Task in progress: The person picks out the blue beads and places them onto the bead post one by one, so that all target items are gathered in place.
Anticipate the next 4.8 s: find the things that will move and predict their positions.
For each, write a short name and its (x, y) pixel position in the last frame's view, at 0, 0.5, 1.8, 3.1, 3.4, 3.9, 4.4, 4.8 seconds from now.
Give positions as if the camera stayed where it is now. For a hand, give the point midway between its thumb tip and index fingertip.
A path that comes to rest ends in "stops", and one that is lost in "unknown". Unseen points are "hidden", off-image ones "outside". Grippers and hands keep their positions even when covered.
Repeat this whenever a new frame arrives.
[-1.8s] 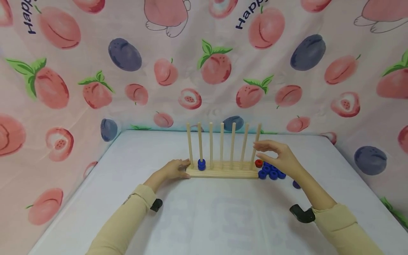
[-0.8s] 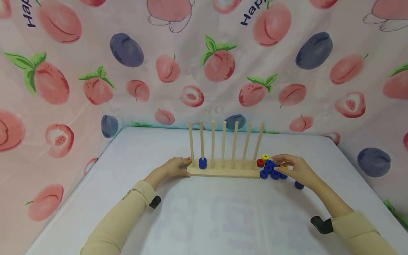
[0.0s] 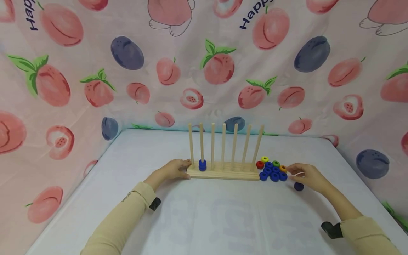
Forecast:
blue bead: (283, 176) (283, 176) (284, 176) (275, 174) (271, 174) (264, 173) (256, 172) (248, 169)
right hand: (288, 173) (288, 176) (282, 177) (274, 175) (271, 174) (263, 173) (255, 171) (247, 169)

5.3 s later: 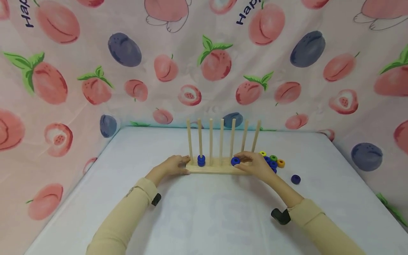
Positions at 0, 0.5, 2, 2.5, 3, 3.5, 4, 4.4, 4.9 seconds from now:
blue bead: (235, 161) (226, 156) (206, 137) (203, 127) (203, 120) (202, 117) stops
right hand: (235, 161) (226, 156) (207, 138) (204, 127) (204, 121) (203, 117) stops

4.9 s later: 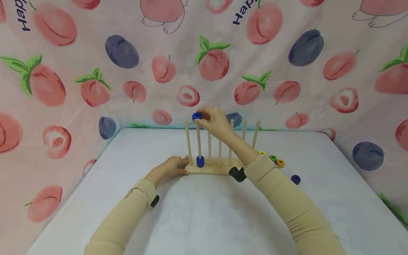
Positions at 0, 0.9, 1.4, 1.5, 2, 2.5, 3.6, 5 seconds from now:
blue bead: (197, 117) (200, 155) stops
right hand: (197, 117) (198, 117) (199, 119) (200, 120) (204, 125) (214, 128) (240, 141) (266, 161)

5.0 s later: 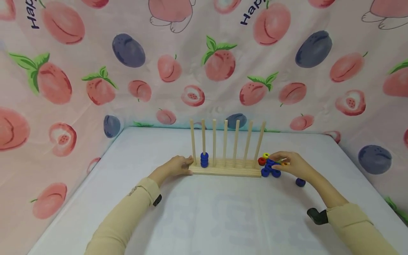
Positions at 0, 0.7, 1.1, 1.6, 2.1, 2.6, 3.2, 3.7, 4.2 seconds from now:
blue bead: (276, 173) (276, 173) (276, 173) (277, 174) (277, 174) (271, 173) (257, 176) (241, 176) (226, 174)
right hand: (271, 162) (279, 169) (277, 173) (276, 174) (276, 173) (269, 174) (256, 177) (240, 177) (225, 174)

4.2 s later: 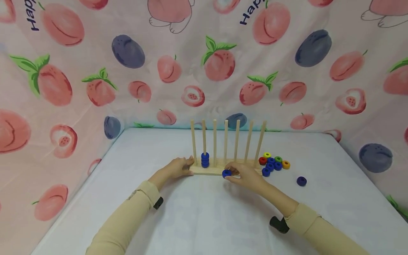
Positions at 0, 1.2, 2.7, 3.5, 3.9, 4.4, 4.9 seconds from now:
blue bead: (227, 174) (205, 157) (205, 134) (204, 120) (203, 117) (203, 117) (205, 151)
right hand: (226, 174) (204, 157) (205, 135) (204, 119) stops

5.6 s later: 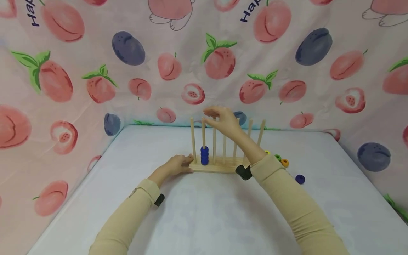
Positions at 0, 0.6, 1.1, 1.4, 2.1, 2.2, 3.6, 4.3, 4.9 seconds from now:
right hand: (204, 116) (205, 118) (213, 116) (221, 124) (240, 136) (244, 137) (263, 157) (266, 165) (267, 169)

